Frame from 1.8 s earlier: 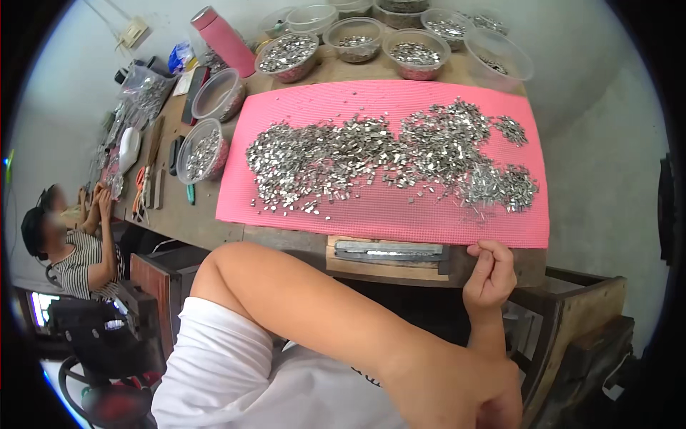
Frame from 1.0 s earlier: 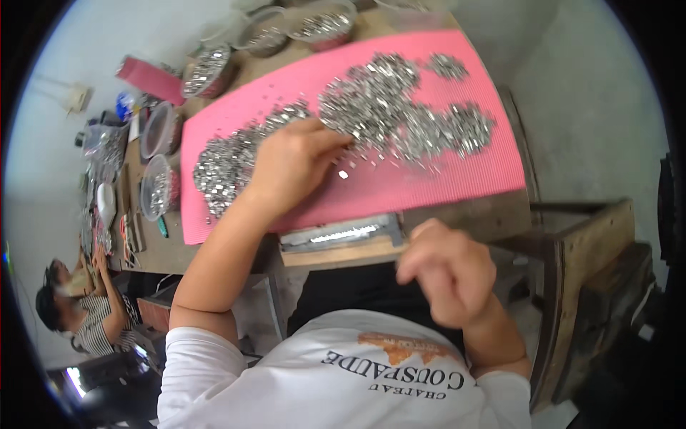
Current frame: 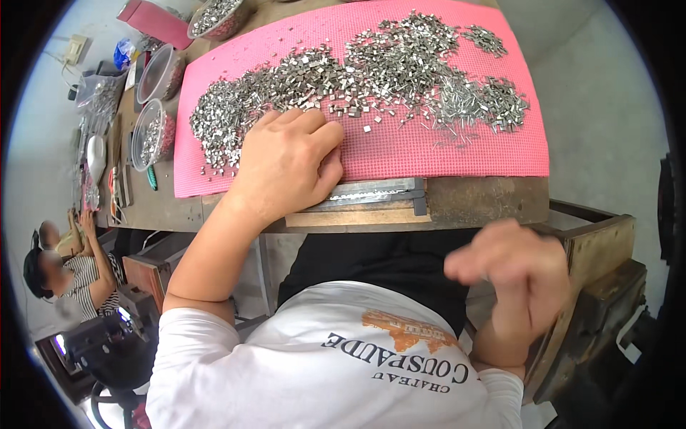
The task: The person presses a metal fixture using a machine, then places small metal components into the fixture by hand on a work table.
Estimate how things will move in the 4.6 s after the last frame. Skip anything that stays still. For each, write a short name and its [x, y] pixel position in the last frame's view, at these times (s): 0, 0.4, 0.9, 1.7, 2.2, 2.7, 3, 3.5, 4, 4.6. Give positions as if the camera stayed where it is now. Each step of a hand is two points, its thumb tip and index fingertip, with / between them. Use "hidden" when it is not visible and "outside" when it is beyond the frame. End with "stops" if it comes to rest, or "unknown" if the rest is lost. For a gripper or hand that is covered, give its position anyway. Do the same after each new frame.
small silver metal piece: [379, 119] [366, 130] [350, 145] [374, 182] hidden hidden hidden hidden hidden hidden
small silver metal piece: hidden hidden hidden hidden hidden [406, 116] [433, 144] [381, 190] [377, 188] hidden
small silver metal piece: hidden hidden hidden hidden hidden hidden [367, 107] [352, 130] [338, 152] [380, 186]
left hand: [330, 154]/[328, 145] [343, 155]/[333, 147] [337, 150]/[337, 143] [359, 184]/[364, 176] [363, 170]/[369, 147] [368, 105]/[371, 99] [355, 107]/[352, 100] [337, 158]/[326, 152] [332, 155]/[326, 150] [361, 189]/[364, 180]
right hand: [473, 284]/[476, 281] [404, 193]/[403, 187] [397, 183]/[396, 178] [399, 183]/[395, 172] [408, 151]/[409, 143] [408, 126]/[412, 120] [442, 143]/[437, 132] [390, 193]/[388, 185] [387, 191]/[383, 184] [402, 190]/[391, 168]

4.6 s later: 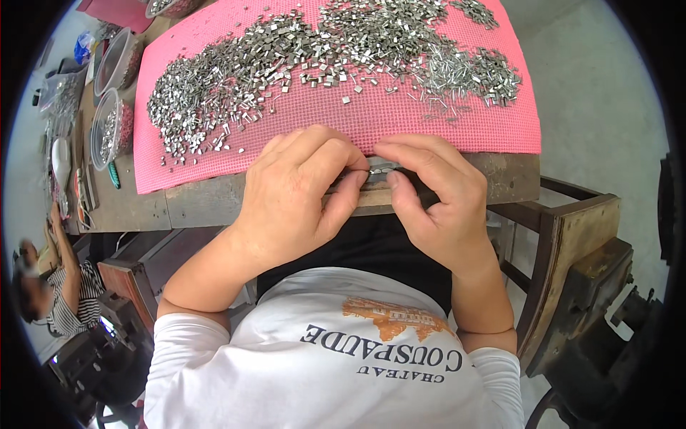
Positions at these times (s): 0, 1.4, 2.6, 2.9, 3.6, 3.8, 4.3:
small silver metal piece: hidden [162, 181] [201, 188] [209, 188] [265, 198] [271, 196] hidden
left hand: [345, 175]/[350, 165] [160, 187]/[155, 181] [198, 193]/[191, 188] [204, 193]/[198, 191] [259, 202]/[252, 197] [261, 200]/[256, 196] [264, 201]/[262, 195]
right hand: [396, 175]/[384, 150] [171, 175]/[162, 169] [283, 205]/[267, 202] [288, 200]/[273, 196] [287, 201]/[269, 196] [297, 198]/[270, 181] [302, 188]/[275, 167]

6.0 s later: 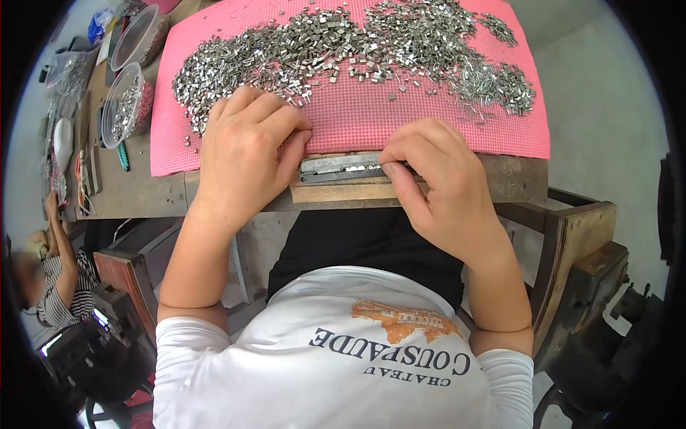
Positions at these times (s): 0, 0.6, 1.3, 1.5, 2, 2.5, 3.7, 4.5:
thin silver metal pin: hidden hidden hidden hidden hidden hidden [313, 140] [366, 157]
left hand: [302, 137]/[298, 132] [349, 171]/[353, 165] [361, 180]/[365, 172] [352, 179]/[364, 166] [244, 113]/[243, 105] [228, 107]/[226, 102] [303, 145]/[314, 133] [350, 155]/[349, 150]
right hand: [392, 168]/[396, 162] [388, 173]/[386, 165] [399, 178]/[398, 144] [397, 178]/[392, 144] [313, 113]/[305, 101] [308, 102]/[311, 99] [372, 218]/[365, 208] [374, 207]/[378, 194]

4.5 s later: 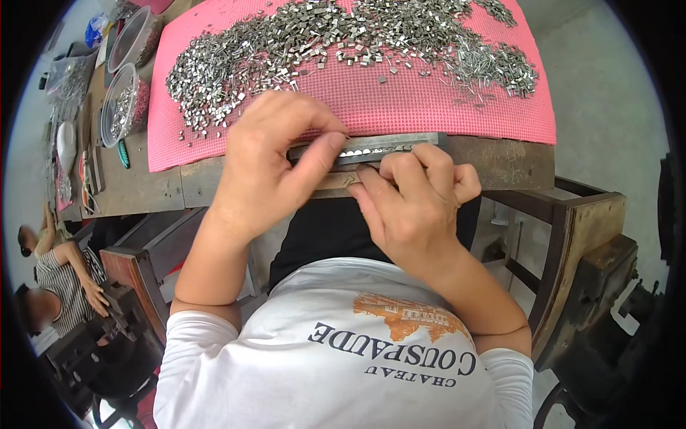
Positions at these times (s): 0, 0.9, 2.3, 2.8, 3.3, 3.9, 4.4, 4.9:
thin silver metal pin: [347, 137] [385, 150] hidden hidden hidden hidden hidden hidden
thin silver metal pin: hidden hidden [308, 74] [329, 84] [328, 82] [385, 117] [403, 135] hidden
left hand: [330, 136]/[328, 130] [371, 156]/[366, 152] [297, 80]/[297, 73] [317, 82]/[311, 76] [314, 82]/[318, 77] [367, 114]/[369, 108] [387, 138]/[388, 133] [388, 142]/[394, 133]
right hand: [363, 194]/[366, 179] [407, 157]/[406, 146] [442, 139]/[439, 114] [493, 97]/[493, 88] [474, 73]/[467, 69] [441, 125]/[443, 121] [430, 135]/[432, 129] [425, 144]/[424, 131]

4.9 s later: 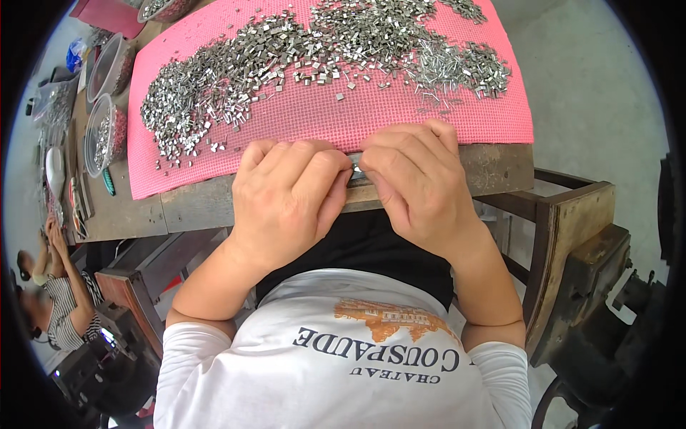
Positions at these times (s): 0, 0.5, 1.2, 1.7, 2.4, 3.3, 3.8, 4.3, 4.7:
left hand: [337, 173]/[339, 167] [347, 177]/[349, 168] [361, 172]/[369, 154] [425, 95]/[424, 84] [424, 78]/[420, 72] [344, 174]/[346, 166] [350, 173]/[352, 165] [338, 176]/[343, 167] [344, 217]/[362, 177]
right hand: [373, 172]/[369, 162] [425, 156]/[423, 139] [487, 142]/[491, 135] [489, 121]/[482, 113] [465, 114]/[470, 108] [385, 167]/[392, 160] [382, 168]/[388, 161] [372, 170]/[375, 156] [393, 200]/[393, 188]

